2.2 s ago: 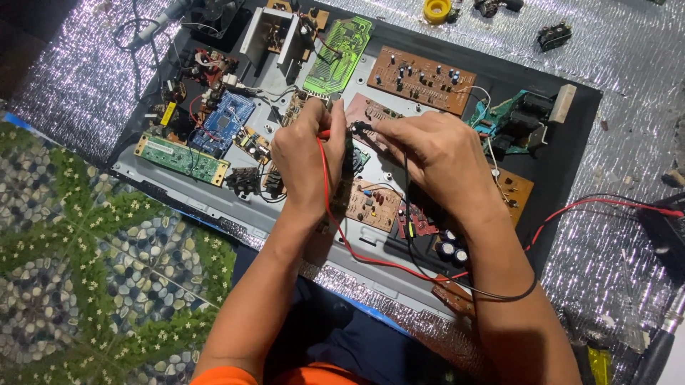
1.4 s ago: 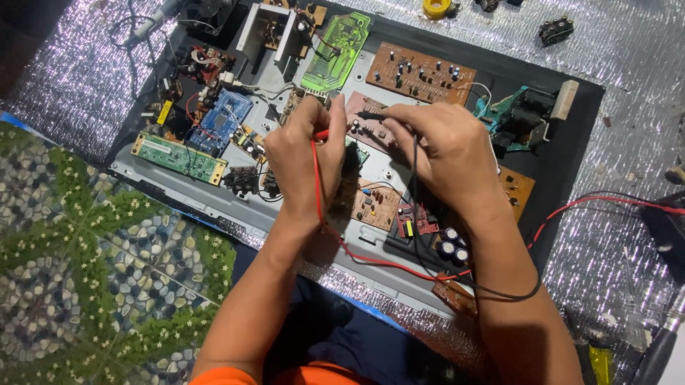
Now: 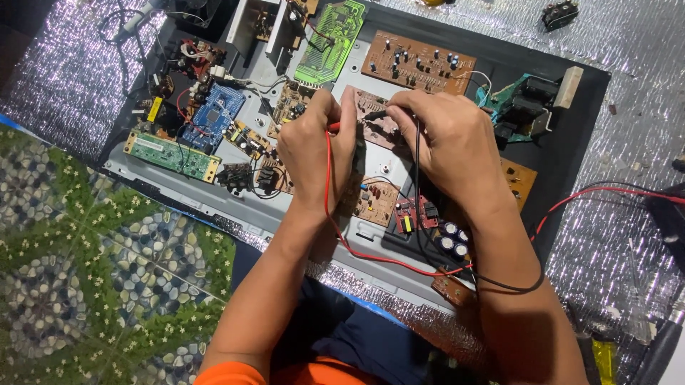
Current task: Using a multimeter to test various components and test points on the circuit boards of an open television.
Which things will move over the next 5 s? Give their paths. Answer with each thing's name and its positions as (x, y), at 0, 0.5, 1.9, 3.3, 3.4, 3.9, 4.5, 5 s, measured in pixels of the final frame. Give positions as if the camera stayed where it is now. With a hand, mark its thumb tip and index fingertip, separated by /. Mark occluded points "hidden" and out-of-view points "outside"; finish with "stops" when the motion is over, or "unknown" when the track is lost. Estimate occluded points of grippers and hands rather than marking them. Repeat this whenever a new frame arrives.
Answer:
red multimeter probe: (335, 127) (336, 128) (342, 138) (346, 140) stops
left hand: (347, 90)/(344, 128) (346, 92)/(341, 131) (352, 103)/(347, 138) (358, 108)/(346, 136) stops
right hand: (395, 108)/(390, 108) (397, 110)/(392, 110) (396, 111)/(390, 110) (396, 112)/(402, 108) stops

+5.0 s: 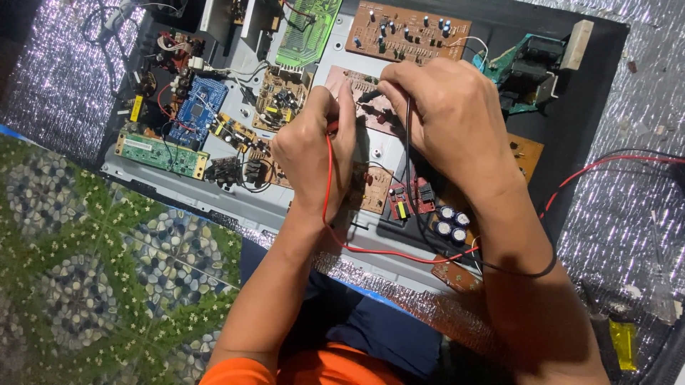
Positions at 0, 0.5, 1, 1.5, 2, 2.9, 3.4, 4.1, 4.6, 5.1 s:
red multimeter probe: (333, 126) (332, 126) (332, 128) (332, 128) (334, 129) (333, 129) (333, 134) (339, 126) (339, 122) (330, 103)
black multimeter probe: (374, 94) (375, 93) (376, 92) (376, 93) (377, 93) (383, 88) (401, 74) (416, 66) (433, 61) (492, 3)
left hand: (343, 86)/(334, 123) (342, 88)/(333, 121) (343, 90)/(333, 121) (343, 91)/(334, 123) (344, 89)/(333, 123) (346, 92)/(335, 124) (342, 97)/(334, 127) (346, 87)/(342, 124) (346, 83)/(340, 105) (336, 60)/(337, 99)
right hand: (387, 83)/(391, 77) (386, 83)/(392, 77) (387, 80)/(392, 77) (385, 81)/(393, 78) (387, 82)/(394, 76) (395, 77)/(398, 73) (418, 67)/(418, 55) (430, 71)/(433, 46) (447, 44)/(448, 35) outside

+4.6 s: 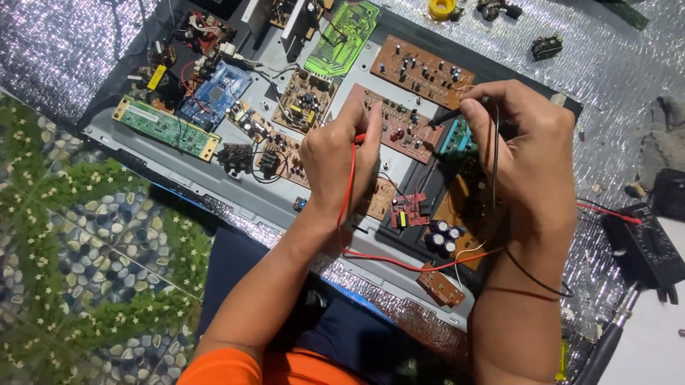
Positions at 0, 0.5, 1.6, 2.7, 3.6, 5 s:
red multimeter probe: (361, 138) (361, 119) (421, 66) (421, 68) (427, 69) (426, 72)
black multimeter probe: (454, 112) (504, 86) (498, 83) (497, 84) (490, 80) (477, 83)
left hand: (377, 107)/(367, 124) (379, 85)/(368, 118) (437, 43)/(423, 73) (439, 46)/(423, 75) (445, 46)/(427, 72) (440, 52)/(428, 75)
right hand: (469, 104)/(470, 97) (526, 75)/(526, 68) (520, 77)/(514, 67) (517, 73)/(512, 68) (512, 72)/(506, 65) (497, 72)/(494, 68)

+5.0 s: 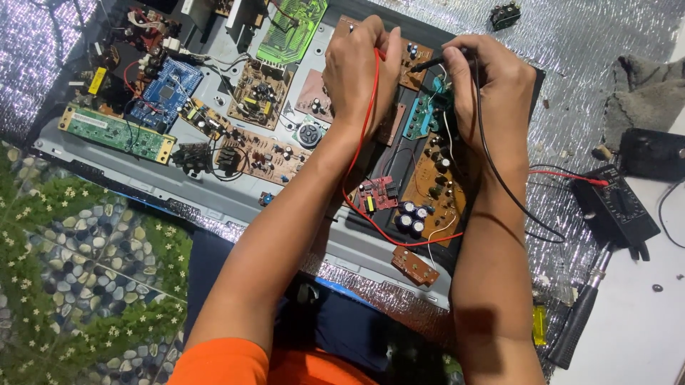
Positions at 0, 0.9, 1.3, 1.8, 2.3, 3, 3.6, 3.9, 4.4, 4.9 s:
left hand: (393, 32)/(384, 58) (397, 32)/(388, 56) (397, 32)/(387, 59) (396, 31)/(387, 60) (393, 29)/(383, 56) (391, 28)/(381, 56) (389, 31)/(380, 57) (388, 29)/(379, 57) (386, 30)/(375, 60) (385, 25)/(370, 55)

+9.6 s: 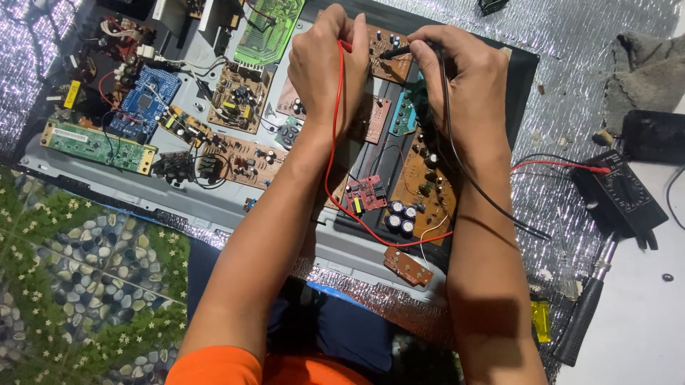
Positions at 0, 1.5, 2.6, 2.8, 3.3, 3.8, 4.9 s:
red multimeter probe: (347, 47) (345, 49) (344, 49) (346, 47) (344, 48) (342, 41) (338, 34)
black multimeter probe: (400, 51) (399, 52) (400, 52) (399, 53) (398, 52) (401, 46) (416, 42)
left hand: (357, 20)/(347, 51) (356, 22)/(350, 45) (356, 24)/(351, 47) (357, 18)/(349, 44) (356, 21)/(347, 50) (355, 12)/(348, 41) (361, 2)/(350, 31)
right hand: (415, 45)/(412, 36) (413, 45)/(408, 40) (416, 46)/(411, 36) (414, 47)/(411, 38) (411, 47)/(409, 40) (418, 41)/(414, 33) (424, 35)/(426, 24)

